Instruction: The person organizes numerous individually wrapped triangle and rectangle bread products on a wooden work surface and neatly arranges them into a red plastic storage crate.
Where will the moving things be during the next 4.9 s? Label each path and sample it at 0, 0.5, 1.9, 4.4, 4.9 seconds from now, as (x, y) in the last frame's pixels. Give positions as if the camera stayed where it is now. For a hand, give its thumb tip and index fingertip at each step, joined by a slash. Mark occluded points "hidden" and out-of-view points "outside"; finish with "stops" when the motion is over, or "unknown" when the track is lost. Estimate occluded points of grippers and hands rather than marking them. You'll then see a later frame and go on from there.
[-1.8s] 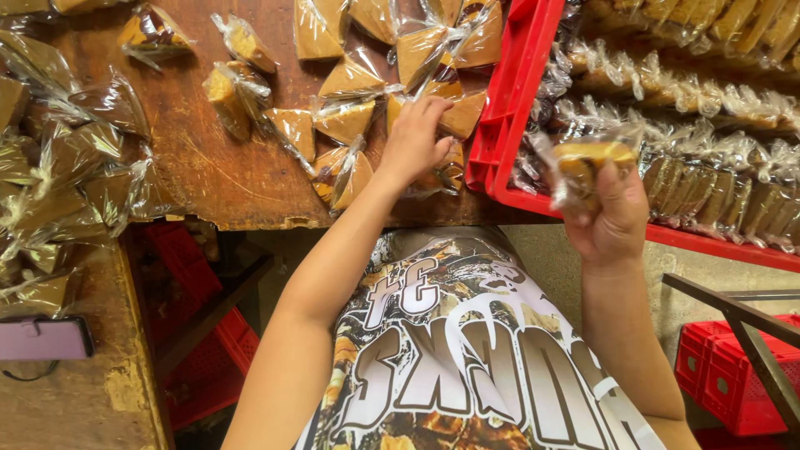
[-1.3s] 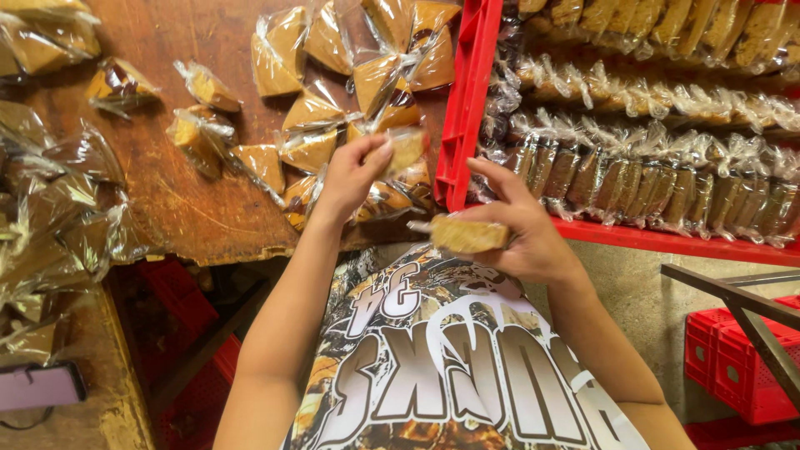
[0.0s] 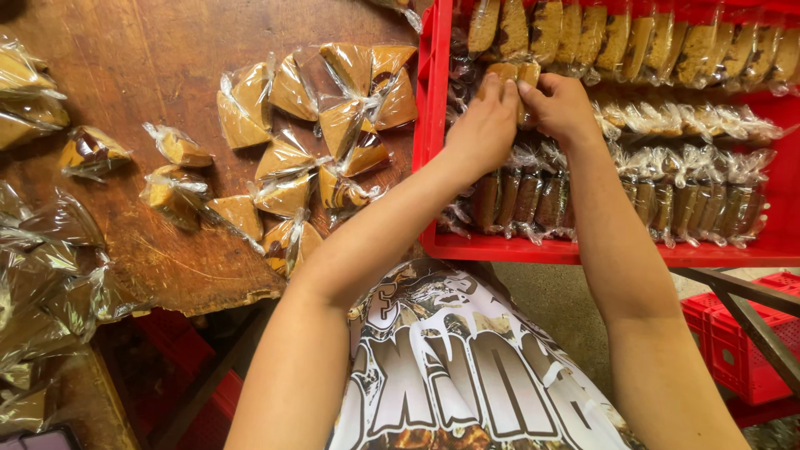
left hand: (499, 128)/(506, 77) (500, 96)/(495, 72) (518, 55)/(523, 4) outside unknown
right hand: (521, 85)/(521, 93) (513, 81)/(524, 93) (526, 39)/outside unknown

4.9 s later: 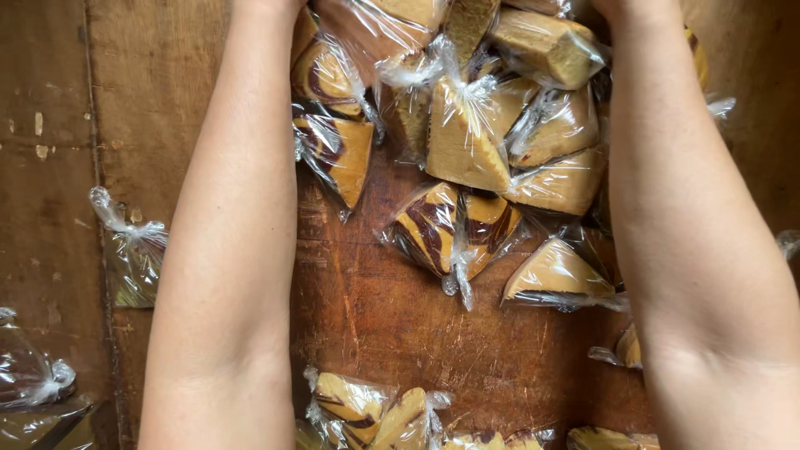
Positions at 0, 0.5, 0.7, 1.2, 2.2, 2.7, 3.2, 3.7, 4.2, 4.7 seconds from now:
pile of wrapped bread triangles: (484, 155) (441, 184) (459, 312) outside hidden hidden hidden hidden hidden hidden

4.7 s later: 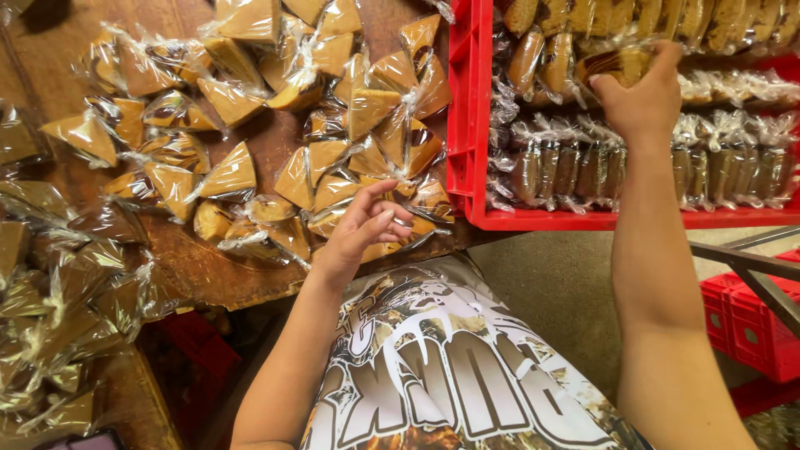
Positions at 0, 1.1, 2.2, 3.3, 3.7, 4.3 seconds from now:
wrapped golden bread triangle: (615, 67) (606, 38) (619, 55) stops
wrapped marbled bread triangles: (232, 100) (234, 93) (360, 181) (332, 185) (402, 220) (660, 148)
left hand: (386, 214)/(395, 183) (263, 134)/(249, 97) (284, 124)/(256, 124) (302, 178)/(301, 178) (370, 200)/(374, 178) (609, 184)/(589, 131)
right hand: (601, 75)/(652, 41) (579, 52)/(645, 4) (384, 190)/(376, 168) (372, 191)/(337, 146) (449, 201)/(396, 181) (684, 164)/(632, 127)

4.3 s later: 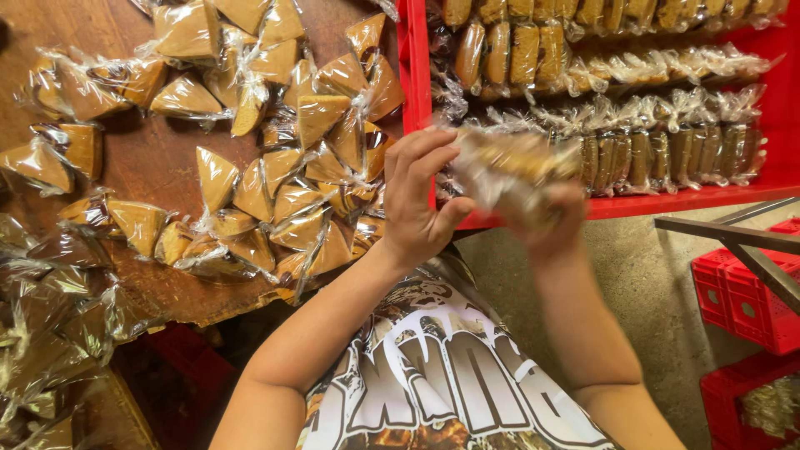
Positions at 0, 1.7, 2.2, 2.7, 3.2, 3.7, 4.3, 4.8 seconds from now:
wrapped marbled bread triangle: (138, 225) (138, 225) (143, 229) (234, 224) (327, 224) (266, 249) (311, 217) (314, 218)
wrapped golden bread slice: (172, 244) (172, 244) (172, 244) (172, 244) (193, 259) (176, 244) (316, 203) (319, 207)
left hand: (468, 213)/(450, 159) (84, 172)/(50, 161) (135, 229)/(126, 251) (225, 247)/(205, 234) (212, 294)/(174, 261) (183, 261)/(167, 250) (253, 208)/(227, 198) (246, 208)/(229, 214)
right hand: (556, 181)/(516, 144) (468, 77)/(478, 68) (331, 211)/(322, 189) (291, 214)/(267, 228) (312, 223)/(306, 207) (270, 264)/(258, 233) (309, 209)/(300, 178) (315, 204)/(300, 182)

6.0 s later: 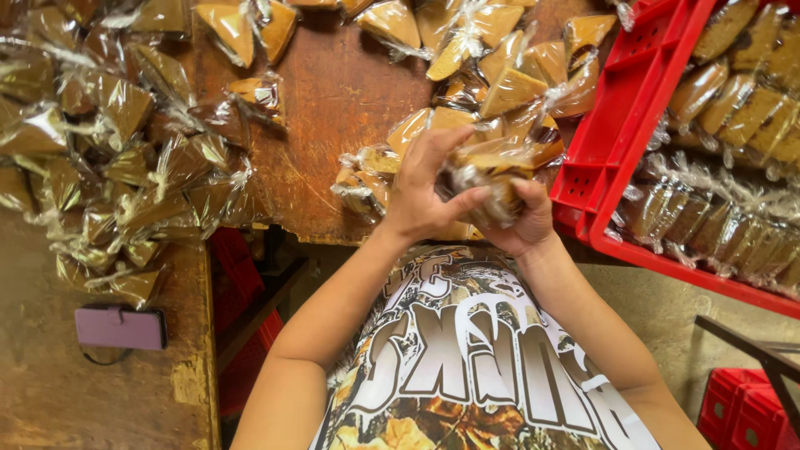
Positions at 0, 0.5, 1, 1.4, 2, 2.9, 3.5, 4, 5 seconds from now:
wrapped marbled bread triangle: (494, 181) (586, 215) outside outside hidden hidden hidden hidden hidden
wrapped golden bread slice: (496, 171) (587, 210) outside hidden hidden hidden hidden hidden hidden
wrapped golden bread triangle: (498, 157) (624, 199) outside hidden hidden hidden hidden hidden hidden
wrapped golden bread wedge: (512, 91) (512, 91) (512, 91) (512, 91) (532, 76) (532, 204) (501, 209) (498, 211) (525, 186)
left hand: (487, 196)/(467, 128) (596, 211)/(582, 182) (660, 192)/(657, 159) (610, 187)/(601, 157) (528, 122)/(538, 86) (506, 143)/(508, 120) (463, 67)/(458, 29) (499, 21)/outside (522, 109)/(506, 96)
right hand: (525, 183)/(477, 152) (595, 227)/(560, 190) outside outside unknown

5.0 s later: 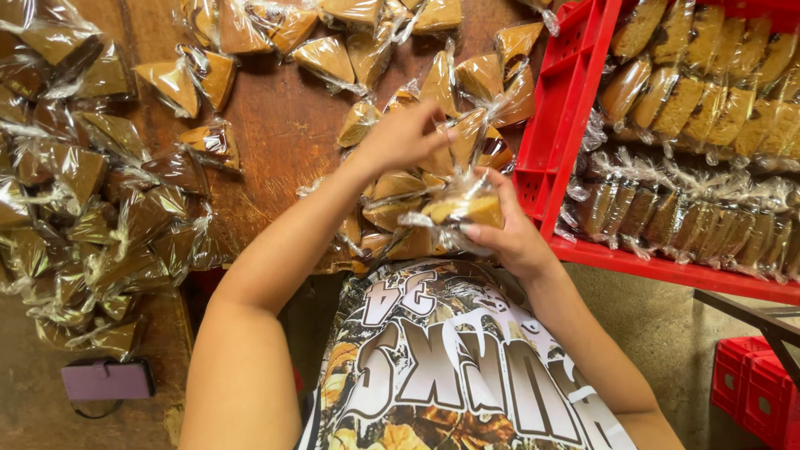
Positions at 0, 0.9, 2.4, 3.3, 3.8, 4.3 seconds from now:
wrapped golden bread wedge: (465, 210) (490, 185) (695, 254) hidden hidden hidden
wrapped marbled bread slice: (438, 85) (425, 78) (684, 235) hidden hidden hidden
left hand: (452, 136)/(438, 124) (400, 70)/(415, 78) (640, 255)/(636, 211) (488, 220)/(469, 193) (393, 248)/(366, 229) (304, 234)/(288, 225)
right hand: (471, 230)/(473, 180) (502, 217)/(505, 146) (730, 275)/(675, 213) unknown

